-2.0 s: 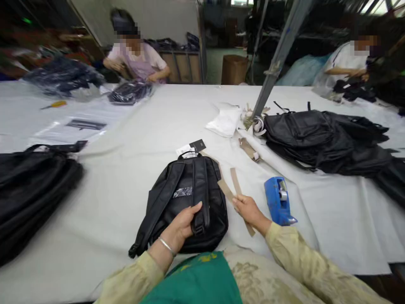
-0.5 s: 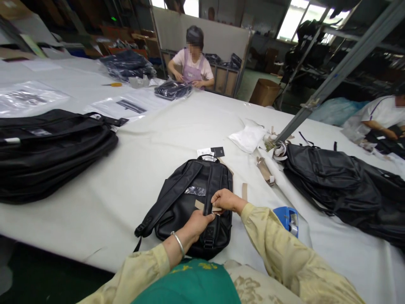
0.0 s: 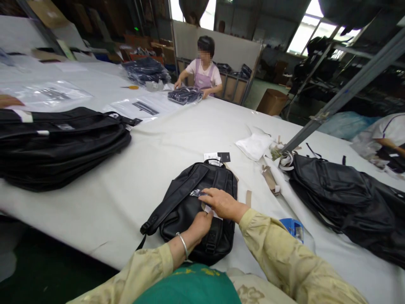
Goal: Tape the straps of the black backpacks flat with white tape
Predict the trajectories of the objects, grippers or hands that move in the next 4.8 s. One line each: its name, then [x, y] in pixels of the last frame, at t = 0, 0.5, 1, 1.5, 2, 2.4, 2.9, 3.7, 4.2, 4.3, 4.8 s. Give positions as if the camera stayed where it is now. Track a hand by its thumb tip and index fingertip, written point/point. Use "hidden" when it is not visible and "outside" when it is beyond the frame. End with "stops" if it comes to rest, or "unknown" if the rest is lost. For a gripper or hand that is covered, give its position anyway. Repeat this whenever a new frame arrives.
black backpack with hang tags: [198, 207] [199, 206] [200, 206] [200, 207] [199, 203] [200, 204] [200, 207] [201, 206] [200, 209] [200, 210] [196, 219]
tan and white wrapping strip: [209, 209] [209, 212] [213, 214] [217, 216] [217, 214] [217, 214] [217, 218] [216, 213] [217, 216] [215, 217] [215, 220]
left hand: [214, 212]/[216, 216] [215, 216]/[217, 217] [215, 213]/[216, 216] [213, 214]/[214, 217] [213, 213]/[211, 213] [213, 211]/[212, 213] [215, 215]/[215, 222] [215, 213]/[217, 218] [219, 214]/[221, 221] [218, 214]/[216, 220] [169, 207]/[164, 209]
right hand: [209, 209]/[200, 202] [213, 218]/[208, 214] [213, 216]/[211, 211] [290, 225]/[289, 219] [305, 263]/[306, 268] [305, 287]/[305, 294] [233, 228]/[232, 235] [220, 212]/[226, 220] [223, 212]/[227, 221] [222, 214]/[228, 221] [213, 220]/[213, 219]

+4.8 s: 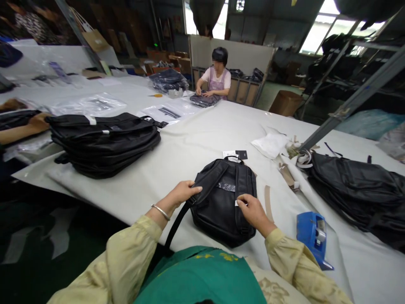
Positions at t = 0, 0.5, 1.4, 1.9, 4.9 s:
black backpack with hang tags: [225, 200] [226, 196] [223, 192] [218, 196] hidden
left hand: [203, 189]/[198, 191] [224, 158]/[223, 160] [215, 157]/[214, 161] [216, 155]/[213, 161] unknown
right hand: [239, 202]/[238, 203] [208, 185]/[208, 190] [210, 178]/[208, 182] [210, 175]/[209, 177] outside

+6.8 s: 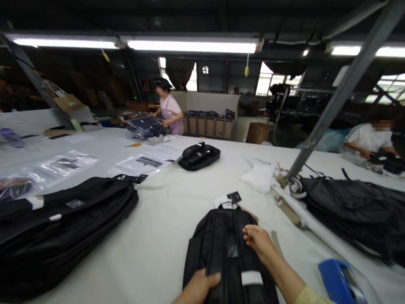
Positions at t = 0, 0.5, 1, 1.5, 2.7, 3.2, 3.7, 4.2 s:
black backpack with hang tags: [229, 262] [239, 283] [236, 270] [233, 264] [238, 270] [236, 274] [233, 270] [230, 271]
tan and white wrapping strip: hidden hidden [273, 249] [266, 240] outside [215, 285] [206, 272] [210, 274]
left hand: [219, 272]/[221, 272] [218, 270]/[219, 274] [215, 282]/[213, 281] [215, 280]/[214, 281] [209, 271]/[208, 275] [216, 284]/[212, 280] [214, 286]/[212, 281] [214, 283]/[216, 281]
right hand: [246, 231]/[245, 228] [253, 298]/[250, 295] [277, 247]/[273, 244] [267, 250]/[270, 247] outside [219, 280]/[219, 285] [221, 277]/[223, 276] [204, 259]/[209, 262]

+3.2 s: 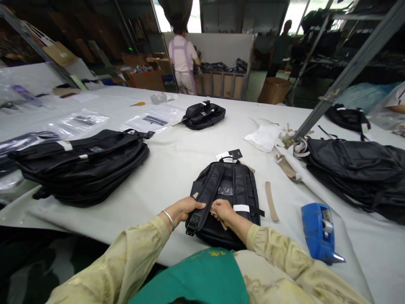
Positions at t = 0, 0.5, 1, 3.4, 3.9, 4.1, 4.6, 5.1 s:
tan and white wrapping strip: [209, 209] [203, 201] [207, 202] hidden hidden hidden [210, 201] [211, 203]
right hand: [212, 206]/[212, 209] [214, 204]/[215, 204] [201, 192]/[204, 194] unknown

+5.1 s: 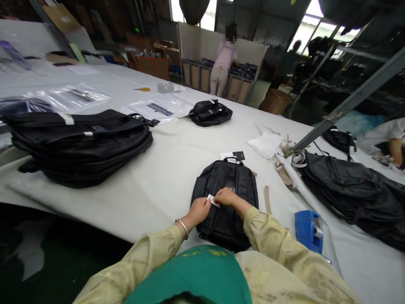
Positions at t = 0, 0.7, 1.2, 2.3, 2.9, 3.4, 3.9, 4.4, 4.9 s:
black backpack with hang tags: [225, 203] [228, 201] [230, 201] [229, 202] [230, 199] [228, 197] [228, 197] stops
left hand: [210, 199]/[210, 208] [211, 197]/[210, 206] [212, 193]/[212, 199] [197, 229]/[202, 219] [200, 217]/[213, 215] [206, 227]/[214, 219] [227, 225]/[228, 217] [223, 223]/[228, 221] [239, 232]/[235, 223]
right hand: [216, 201]/[216, 204] [214, 201]/[223, 205] [220, 195]/[221, 203] [235, 234]/[232, 219] [254, 244]/[255, 223] [244, 240]/[242, 231] [243, 239]/[242, 229] [247, 223]/[245, 223] [248, 228]/[246, 226]

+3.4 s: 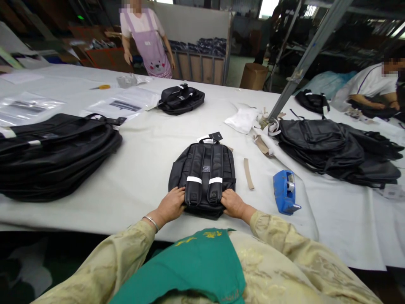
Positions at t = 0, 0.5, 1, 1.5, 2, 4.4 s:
black backpack with hang tags: [204, 176] [203, 175] [202, 173] [202, 172] [202, 172] [199, 163]
left hand: [185, 206]/[192, 198] [206, 201]/[206, 194] [201, 199]/[206, 197] [217, 204]/[214, 197] [210, 198]/[216, 189] unknown
right hand: [224, 209]/[222, 203] [221, 208]/[220, 200] [223, 194]/[222, 194] [225, 198]/[224, 197] [222, 200]/[221, 195] [215, 148]/[218, 144]

